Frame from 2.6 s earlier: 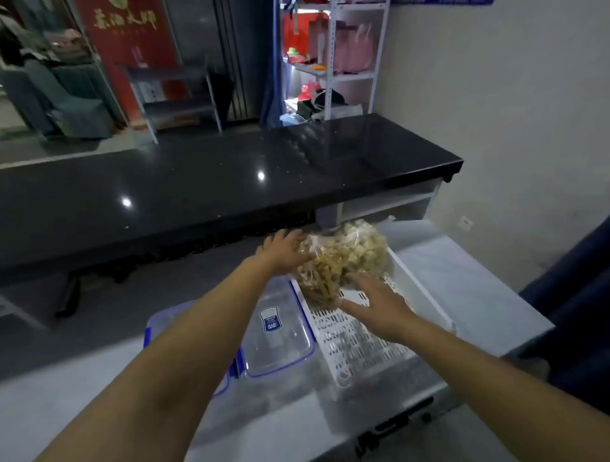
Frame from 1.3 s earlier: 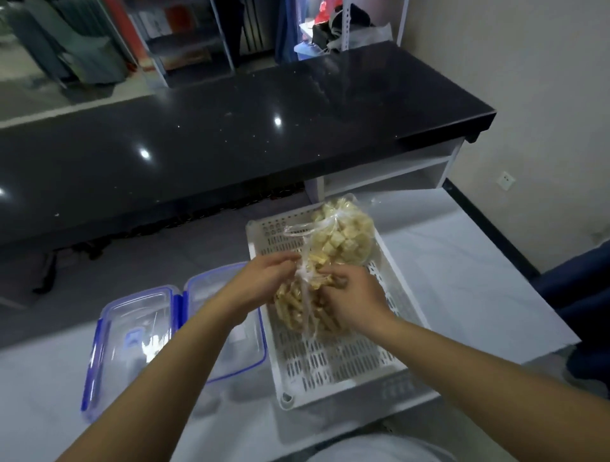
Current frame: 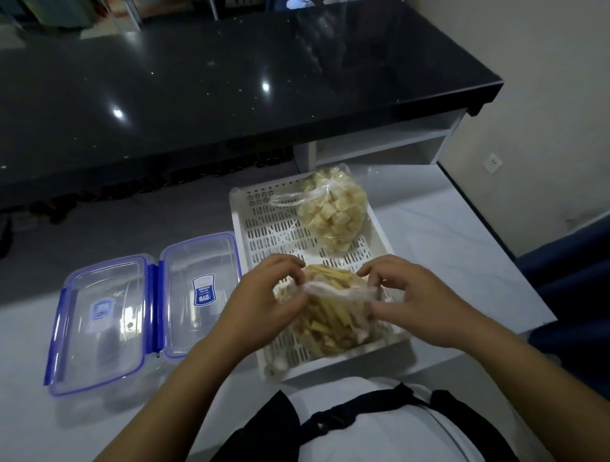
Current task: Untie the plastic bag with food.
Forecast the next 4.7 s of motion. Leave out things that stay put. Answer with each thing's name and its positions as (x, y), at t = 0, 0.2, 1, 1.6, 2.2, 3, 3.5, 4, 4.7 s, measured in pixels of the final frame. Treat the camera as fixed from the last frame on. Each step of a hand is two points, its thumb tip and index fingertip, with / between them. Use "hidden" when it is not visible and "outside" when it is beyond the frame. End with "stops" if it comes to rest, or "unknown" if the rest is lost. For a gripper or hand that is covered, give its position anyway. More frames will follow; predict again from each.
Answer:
plastic bag of yellow food strips: (330, 314) (333, 311) (333, 292) (329, 308) stops
plastic bag of pale food cubes: (333, 210) (333, 210) (333, 210) (333, 210) (333, 210) (335, 211) (308, 223) (316, 229) (305, 222)
left hand: (305, 290)/(302, 289) (290, 286)/(285, 288) (246, 209)/(267, 189) (208, 251)/(267, 201) (210, 219)/(242, 194) (322, 199)/(331, 177) (280, 245)/(292, 219) (301, 213)/(305, 192) (278, 199)/(276, 199)
right hand: (368, 305)/(377, 302) (372, 283)/(391, 287) (446, 206)/(423, 197) (508, 166)/(413, 171) (452, 180)/(414, 179) (344, 214)/(340, 187) (327, 228)/(305, 198) (309, 216)/(305, 197) (323, 187)/(324, 188)

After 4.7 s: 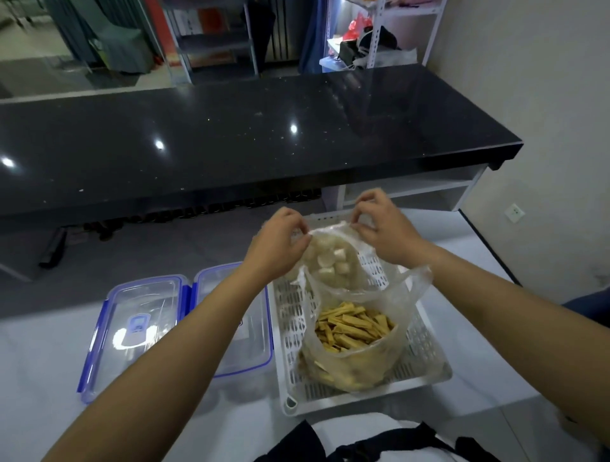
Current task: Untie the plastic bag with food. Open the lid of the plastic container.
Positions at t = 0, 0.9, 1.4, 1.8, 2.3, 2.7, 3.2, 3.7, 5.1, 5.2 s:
plastic bag of pale food cubes: (332, 257) (324, 253) (325, 252) (323, 252) (347, 239) (345, 247) (338, 262) stops
clear lid with blue rim: (135, 329) (135, 329) (135, 329) (135, 329) (135, 329) (135, 329) (135, 329) (135, 329) (121, 334) (107, 336)
clear lid with blue rim: (236, 322) (236, 322) (236, 322) (236, 322) (236, 322) (236, 322) (236, 322) (236, 322) (216, 312) (204, 313)
clear container with blue latches: (133, 340) (133, 340) (133, 340) (133, 340) (133, 340) (133, 340) (133, 340) (133, 340) (108, 347) (94, 349)
clear container with blue latches: (238, 335) (238, 335) (238, 335) (238, 335) (238, 335) (238, 335) (238, 335) (238, 335) (223, 322) (212, 324)
left hand: (310, 234)/(307, 234) (280, 215)/(292, 216) (303, 206)/(298, 201) (308, 187)/(317, 190) (271, 134)/(297, 133) (293, 162)/(310, 159) (346, 286)/(309, 232) outside (151, 398)/(135, 327) (136, 400)/(119, 330)
right hand: (351, 226)/(352, 226) (362, 206)/(374, 220) (396, 184)/(383, 192) (401, 171)/(372, 166) (450, 105)/(410, 118) (453, 148)/(421, 162) (414, 293)/(371, 229) outside (157, 386)/(173, 313) (148, 389)/(163, 315)

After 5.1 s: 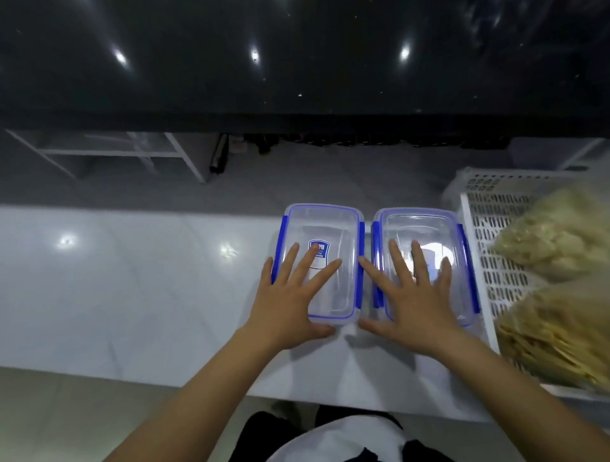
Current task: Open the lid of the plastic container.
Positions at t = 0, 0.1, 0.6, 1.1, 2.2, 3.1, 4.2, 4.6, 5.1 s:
clear lid with blue rim: (319, 259) (306, 258) (228, 263) (205, 274) (204, 283) (208, 272) (97, 268) (93, 278) (88, 278)
clear lid with blue rim: (422, 262) (404, 259) (335, 261) (196, 277) (196, 277) (196, 277) (196, 277) (196, 277) (267, 286)
clear container with blue latches: (319, 271) (305, 269) (226, 273) (205, 286) (205, 292) (208, 281) stops
clear container with blue latches: (420, 273) (402, 270) (334, 272) (198, 288) (198, 288) (198, 288) (198, 288) (198, 288) (260, 298)
left hand: (340, 324)/(334, 256) (327, 322)/(319, 255) (253, 324)/(234, 258) (175, 285)/(155, 251) (157, 298)/(166, 276) (247, 292)/(200, 237) (139, 279)/(99, 235) (133, 279)/(99, 246) (279, 273)/(270, 231)
right hand: (355, 317)/(370, 251) (343, 317)/(357, 250) (304, 311)/(321, 246) (230, 278)/(249, 241) (247, 282)/(249, 267) (289, 275)/(312, 228) (283, 280)/(300, 231) (284, 276)/(297, 230) (294, 288)/(331, 247)

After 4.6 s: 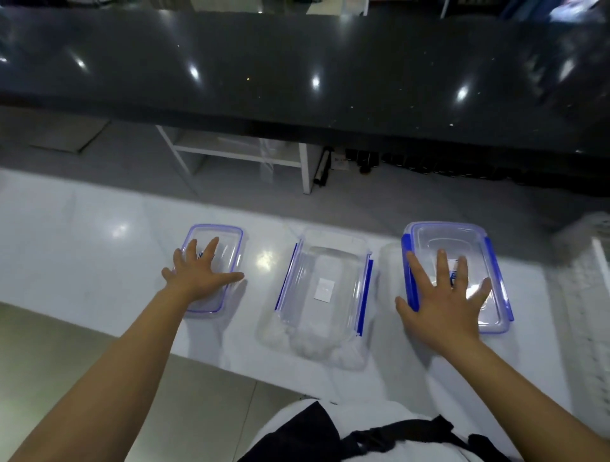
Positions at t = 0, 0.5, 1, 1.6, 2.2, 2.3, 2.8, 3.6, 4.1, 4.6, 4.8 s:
clear lid with blue rim: (455, 276) (474, 300) (491, 328) (479, 341) (480, 338) (480, 339) (387, 287) (247, 328) (211, 262) (206, 259) (203, 258)
clear container with blue latches: (452, 287) (469, 310) (490, 338) (482, 351) (472, 336) stops
left hand: (242, 273)/(212, 238) (432, 290)/(419, 247) (427, 324)/(421, 301) (416, 340)/(419, 312) (368, 321)/(337, 264) (368, 320)/(338, 267) (323, 302)/(312, 232) (218, 397)/(223, 287) (208, 323)/(185, 245) (233, 292)/(196, 261) (230, 292)/(192, 259)
right hand: (395, 294)/(420, 250) (427, 306)/(464, 272) (520, 353)/(519, 333) (548, 364)/(556, 334) (424, 349)/(479, 303) (425, 353)/(480, 300) (373, 358)/(379, 259) (287, 380)/(233, 337) (285, 308)/(267, 256) (308, 314)/(320, 276) (312, 312)/(324, 276)

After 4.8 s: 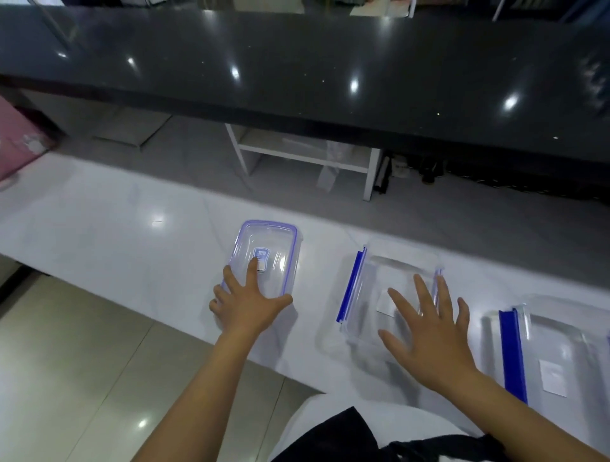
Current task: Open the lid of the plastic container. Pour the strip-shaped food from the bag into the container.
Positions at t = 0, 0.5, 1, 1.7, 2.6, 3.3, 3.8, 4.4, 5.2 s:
clear lid with blue rim: (263, 259) (281, 257) stops
left hand: (290, 296)/(252, 259) (299, 300)/(268, 252) (387, 332)/(363, 264) (442, 367)/(425, 294) unknown
right hand: (383, 327)/(391, 289) (388, 324)/(397, 290) (477, 366)/(530, 322) (525, 411)/outside outside outside outside outside outside

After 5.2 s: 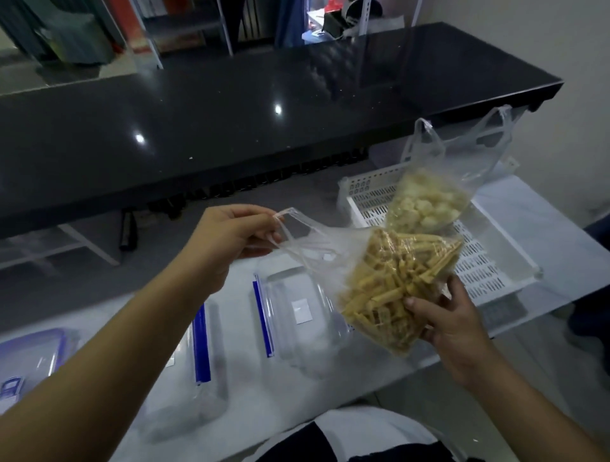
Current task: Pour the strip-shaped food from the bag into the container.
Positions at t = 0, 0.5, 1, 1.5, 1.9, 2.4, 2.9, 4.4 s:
plastic bag of yellow food strips: (391, 284) (335, 304) (300, 298) (294, 308) (294, 308) (300, 308) (298, 299) (303, 303)
clear container with blue latches: (299, 312) (299, 312) (299, 312) (299, 312) (289, 336) (298, 329) stops
left hand: (272, 225)/(283, 221) (272, 264)/(273, 265) (245, 292)/(253, 278) (231, 301)/(241, 264) (236, 268)/(252, 261) (250, 324)/(237, 304) (264, 338)/(254, 324) (251, 308)/(235, 269)
right hand: (410, 305)/(421, 264) (333, 310)/(349, 267) (297, 294)/(299, 257) (317, 336)/(334, 284) (361, 299)/(354, 297) (344, 260)/(335, 261) (348, 278)/(349, 262) (349, 271)/(341, 251)

